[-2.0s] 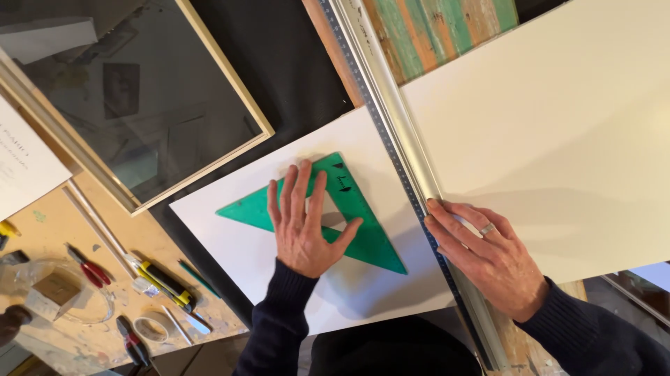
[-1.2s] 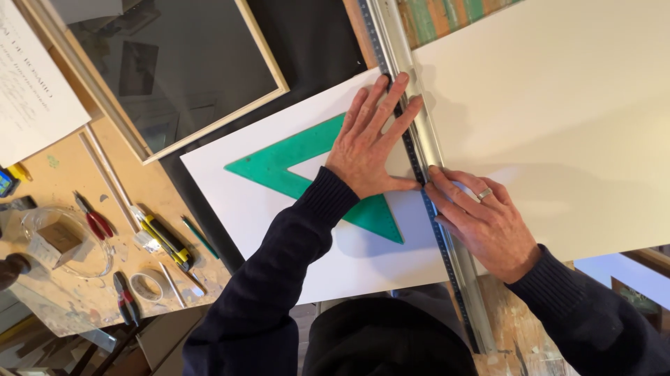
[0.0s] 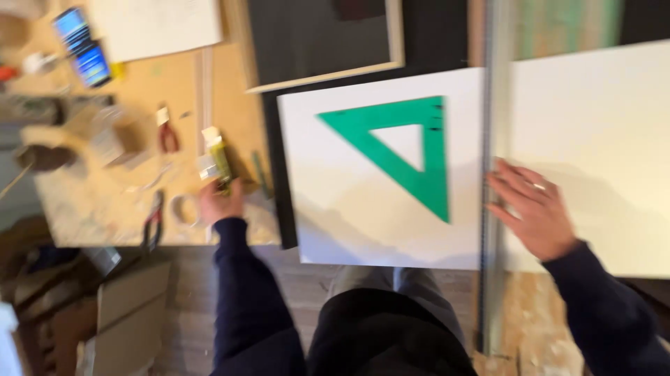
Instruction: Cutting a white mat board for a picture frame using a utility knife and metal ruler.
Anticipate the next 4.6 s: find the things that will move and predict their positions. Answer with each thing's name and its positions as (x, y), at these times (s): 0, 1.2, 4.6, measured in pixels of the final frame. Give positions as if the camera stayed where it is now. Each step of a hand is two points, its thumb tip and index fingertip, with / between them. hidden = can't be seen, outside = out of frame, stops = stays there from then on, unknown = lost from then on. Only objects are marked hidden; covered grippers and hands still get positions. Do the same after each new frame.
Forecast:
yellow and black utility knife: (218, 159) (546, 74) (539, 306)
left hand: (239, 179)/(223, 179) (553, 117)/(533, 87) (484, 204)/(494, 128)
right hand: (491, 208)/(491, 176) (520, 184)/(539, 165) (519, 308)/(546, 289)

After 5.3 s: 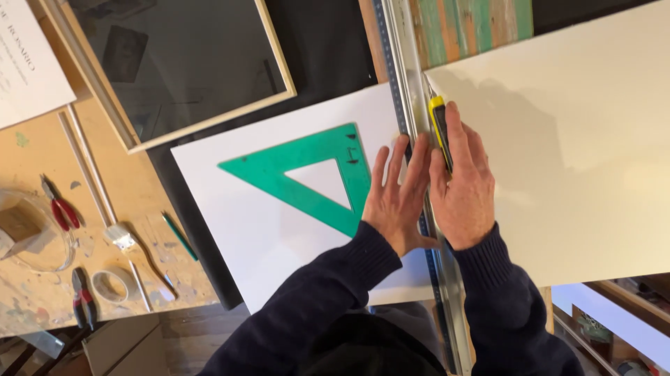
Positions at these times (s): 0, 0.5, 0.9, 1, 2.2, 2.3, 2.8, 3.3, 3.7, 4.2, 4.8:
yellow and black utility knife: (440, 127) (436, 121) (436, 122) (437, 126) (450, 214) (452, 223) (461, 272) (468, 316) (472, 350) (503, 303) (446, 136)
right hand: (439, 151)/(456, 101) (433, 144)/(449, 94) (433, 150)/(451, 97) (433, 152)/(450, 99) (448, 235)/(464, 191) (449, 244)/(466, 202) (458, 292)/(473, 257) (463, 334)/(480, 302) (470, 373)/(484, 339) (497, 336)/(519, 288) (442, 160)/(459, 118)

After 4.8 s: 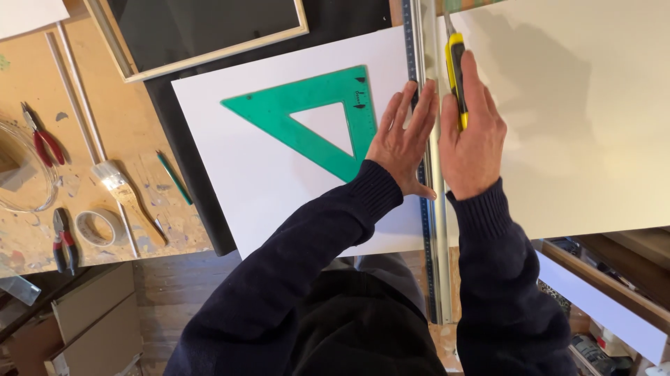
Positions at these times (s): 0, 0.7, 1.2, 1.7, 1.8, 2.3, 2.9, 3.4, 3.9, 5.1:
yellow and black utility knife: (456, 73) (447, 67) (445, 73) (446, 76) (446, 79) (446, 103) (450, 153) (452, 202) (453, 241) (483, 175)
right hand: (450, 99)/(472, 53) (440, 94)/(459, 46) (437, 99)/(455, 52) (438, 104)/(457, 58) (438, 107)/(457, 60) (439, 128)/(457, 84) (444, 178)/(461, 139) (445, 227)/(463, 195) (446, 266)/(462, 236) (473, 200)/(497, 163)

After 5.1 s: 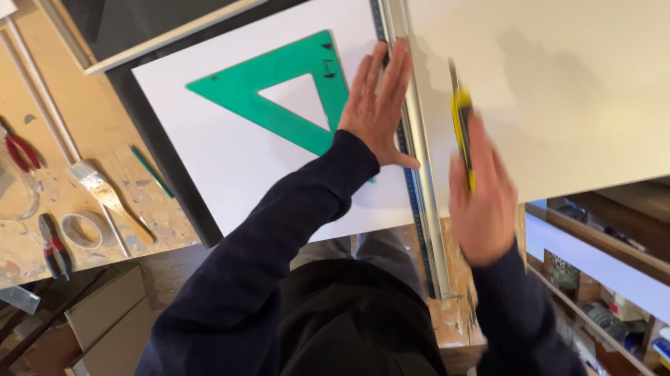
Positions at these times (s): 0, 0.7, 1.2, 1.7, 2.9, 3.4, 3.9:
yellow and black utility knife: (464, 131) (414, 13) (419, 54) (434, 147) (475, 182) (412, 10) (421, 60)
right hand: (456, 160)/(477, 115) (412, 43)/outside (418, 82)/(429, 33) (431, 172)/(444, 133) (467, 209)/(486, 171) (411, 35)/outside (421, 86)/(431, 35)

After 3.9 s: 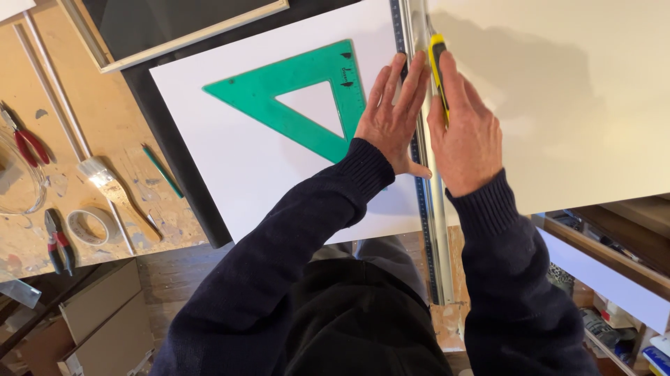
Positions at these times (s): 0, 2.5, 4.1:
yellow and black utility knife: (439, 73) hidden outside
large white mat board: (555, 104) (623, 97) outside
left hand: (429, 176)/(420, 65) (434, 173)/(430, 62) outside
right hand: (437, 98)/(451, 49) outside outside

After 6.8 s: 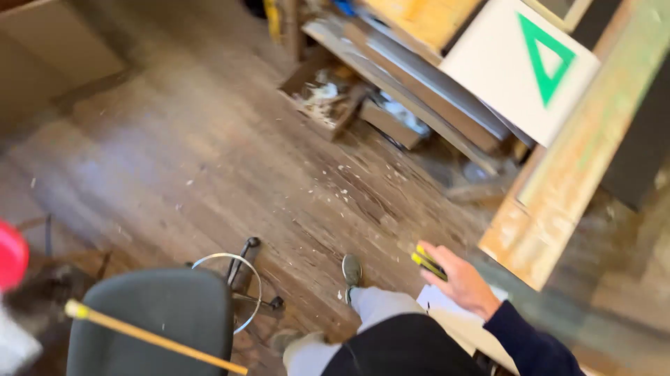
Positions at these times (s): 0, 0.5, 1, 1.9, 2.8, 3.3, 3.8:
yellow and black utility knife: (429, 263) outside outside outside stops
green triangular set square: (548, 57) (548, 57) (548, 57) outside outside outside outside
long metal ruler: (586, 104) (586, 104) (586, 104) outside outside outside outside
right hand: (427, 277)/(425, 247) outside outside outside outside outside outside

